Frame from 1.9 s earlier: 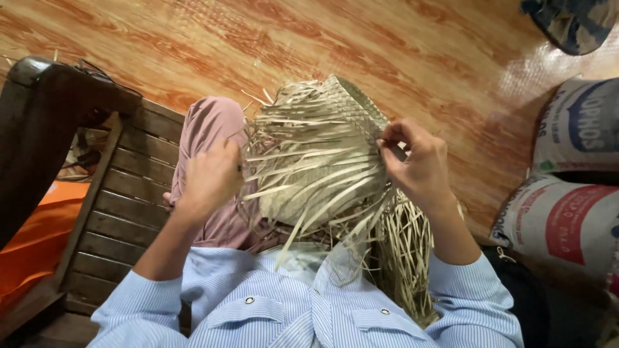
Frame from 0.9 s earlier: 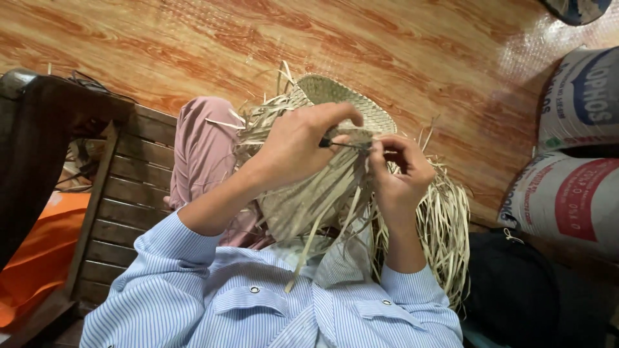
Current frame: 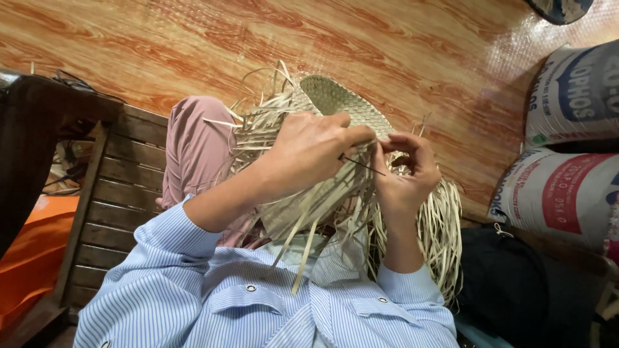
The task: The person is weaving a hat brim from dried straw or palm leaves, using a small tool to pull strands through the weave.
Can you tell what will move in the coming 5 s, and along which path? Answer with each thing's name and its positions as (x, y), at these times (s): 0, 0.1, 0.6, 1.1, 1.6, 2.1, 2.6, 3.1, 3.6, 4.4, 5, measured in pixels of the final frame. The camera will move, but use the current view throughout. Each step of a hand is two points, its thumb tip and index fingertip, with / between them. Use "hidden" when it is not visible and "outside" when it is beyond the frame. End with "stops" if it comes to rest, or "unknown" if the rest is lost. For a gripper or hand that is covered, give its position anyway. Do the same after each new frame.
partly woven straw hat: (317, 159) (318, 160) (316, 162) (321, 161) (318, 152) (320, 148) (316, 146) stops
thin dark weaving tool: (344, 159) (345, 160) (338, 148) (331, 163) (304, 190) (314, 180) (269, 189) (260, 188) (257, 187) (254, 178) (309, 163)
left hand: (346, 152)/(363, 141) (347, 154)/(366, 136) (355, 137)/(351, 138) (352, 145)/(362, 142) (320, 178)/(311, 172) (326, 162)/(322, 161) (286, 184)/(285, 180) (277, 188)/(282, 181) (272, 187)/(277, 181) (283, 167)/(284, 165) (325, 150)/(323, 145)
right hand: (372, 142)/(390, 136) (369, 135)/(390, 133) (355, 147)/(374, 137) (368, 137)/(379, 127) (349, 156)/(357, 134) (354, 147)/(354, 125) (350, 143)/(356, 121) (349, 140)/(358, 117) (348, 139)/(356, 115) (362, 125)/(359, 108) (354, 133)/(352, 121)

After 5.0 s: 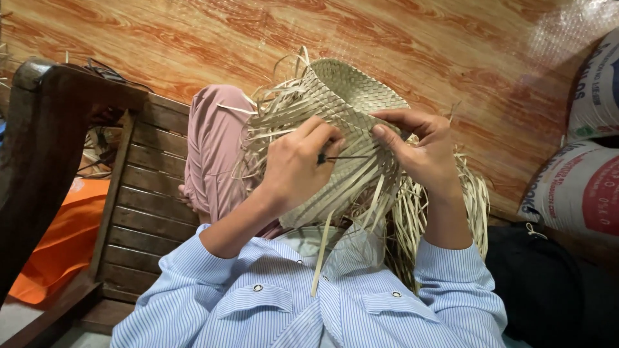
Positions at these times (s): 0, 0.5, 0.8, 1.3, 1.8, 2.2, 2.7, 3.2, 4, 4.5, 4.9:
thin dark weaving tool: (325, 159) (330, 156) (330, 155) (324, 162) (332, 164) (336, 166) (328, 158) (327, 155) (327, 148) (323, 145) (311, 149)
left hand: (342, 146)/(340, 141) (333, 139)/(335, 135) (337, 139)/(337, 138) (352, 154)/(338, 150) (341, 145)/(342, 141) (345, 150)/(342, 145) (339, 148)/(336, 147) (341, 149)/(340, 149) (337, 151)/(346, 148) (339, 151)/(339, 146) (303, 149)/(308, 142)
right hand: (374, 128)/(372, 115) (374, 130)/(373, 117) (366, 132)/(372, 102) (382, 114)/(371, 113) (384, 126)/(375, 108) (382, 125)/(376, 103) (383, 129)/(377, 108) (378, 136)/(380, 97) (383, 137)/(380, 133) (392, 141)/(397, 94) (384, 147)/(383, 103)

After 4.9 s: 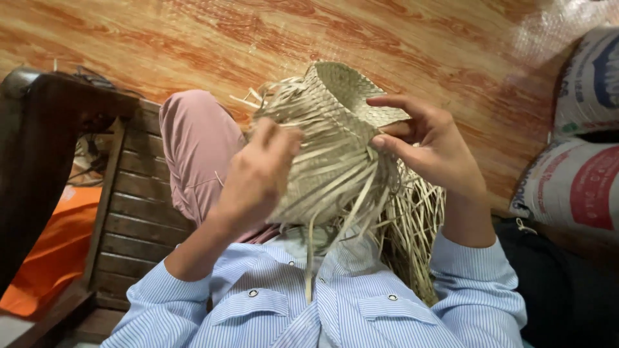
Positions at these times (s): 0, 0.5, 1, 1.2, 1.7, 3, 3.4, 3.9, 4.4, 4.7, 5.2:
partly woven straw hat: (329, 143) (296, 145) (292, 129) (290, 124) (284, 127) (317, 151) (320, 151) (337, 151) (336, 151) (340, 154) (325, 147)
thin dark weaving tool: (303, 149) (288, 154) (289, 141) (284, 134) (287, 128) (314, 164) (312, 159) (324, 154) (328, 145) (331, 138) (335, 128)
single long straw strand: hidden hidden hidden hidden hidden (390, 143) (443, 157) (480, 171) (514, 145) (569, 141) hidden
left hand: (295, 148)/(299, 142) (291, 161)/(307, 147) (297, 138)/(309, 131) (300, 127)/(309, 121) (315, 121)/(299, 78) (358, 130)/(355, 119) (363, 127)/(359, 117) (371, 123)/(368, 115) (369, 122)/(365, 111) (376, 128)/(373, 115) (351, 150)/(341, 139)
right hand: (374, 144)/(371, 101) (344, 136)/(337, 102) (336, 119)/(339, 87) (336, 115)/(335, 85) (321, 117)/(327, 87) (408, 158)/(407, 151) (494, 172)/(483, 177) (559, 195)/(568, 196) outside outside (397, 140)/(401, 132)

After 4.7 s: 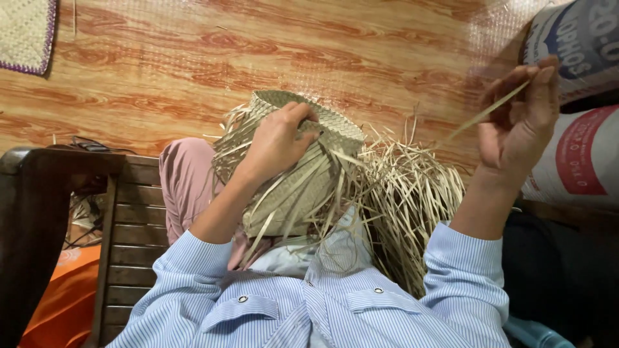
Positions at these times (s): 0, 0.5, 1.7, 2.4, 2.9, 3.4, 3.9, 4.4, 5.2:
partly woven straw hat: (292, 164) (274, 160) (252, 158) (245, 161) (250, 166) (252, 166) (252, 166) (253, 167) (246, 167)
thin dark weaving tool: (280, 152) (282, 142) (259, 147) (241, 142) (272, 115) (277, 118) (285, 119) (287, 122) (245, 150)
left hand: (319, 135)/(314, 125) (301, 159)/(288, 150) (265, 151)/(269, 140) (250, 145)/(258, 138) (293, 122)/(284, 126) (297, 126)/(284, 134) (302, 126)/(293, 134) (304, 129)/(295, 133) (246, 156)/(262, 150)
right hand: (544, 75)/(549, 61) (332, 142)/(332, 134) (290, 120)/(295, 118) (296, 121)/(299, 119) (292, 130)/(300, 128) (295, 134)/(303, 133) (292, 138)/(296, 131) (293, 140)/(296, 132) (302, 118)/(306, 118)

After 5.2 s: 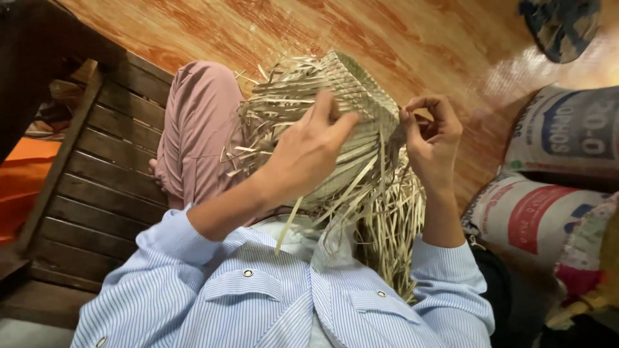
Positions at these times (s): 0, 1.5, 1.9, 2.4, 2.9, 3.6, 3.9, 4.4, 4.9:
thin dark weaving tool: (334, 118) (333, 139) (340, 136) (338, 139) (338, 140) (337, 140) (334, 136) (333, 131) (368, 113)
left hand: (334, 125)/(350, 125) (340, 137)/(359, 136) (338, 137)/(372, 132) (340, 139)/(373, 131) (345, 140)/(374, 132) (348, 140)/(367, 135) (344, 132)/(362, 131) (348, 130)/(354, 130) (375, 130)/(369, 127)
right hand: (401, 108)/(408, 111) (388, 110)/(390, 111) (398, 128)/(414, 125) (389, 133)/(412, 125) (389, 136)/(407, 125) (389, 139)/(399, 127) (383, 131)/(396, 124) (379, 130)/(389, 127) (384, 137)/(389, 135)

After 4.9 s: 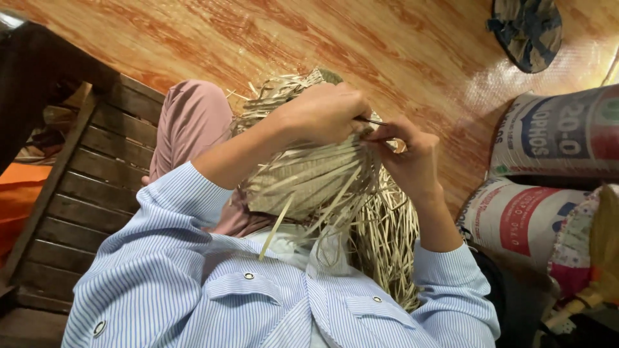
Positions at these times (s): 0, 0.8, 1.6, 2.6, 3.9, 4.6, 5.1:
partly woven straw hat: (311, 147) (310, 150) (306, 147) (303, 146) (305, 146) (314, 147) (324, 143)
thin dark weaving tool: (352, 117) (350, 115) (350, 108) (346, 107) (347, 114) (320, 154) (320, 155)
left hand: (360, 133)/(354, 130) (350, 139)/(354, 136) (350, 129)/(356, 131) (357, 129)/(356, 128) (355, 136)/(355, 133) (337, 162)/(338, 159) (345, 142)/(349, 144)
right hand: (367, 137)/(371, 135) (367, 143)/(366, 143) (363, 138)/(366, 138) (361, 135)/(363, 135) (355, 131)/(373, 119) (357, 144)/(368, 108) (362, 145)/(372, 113)

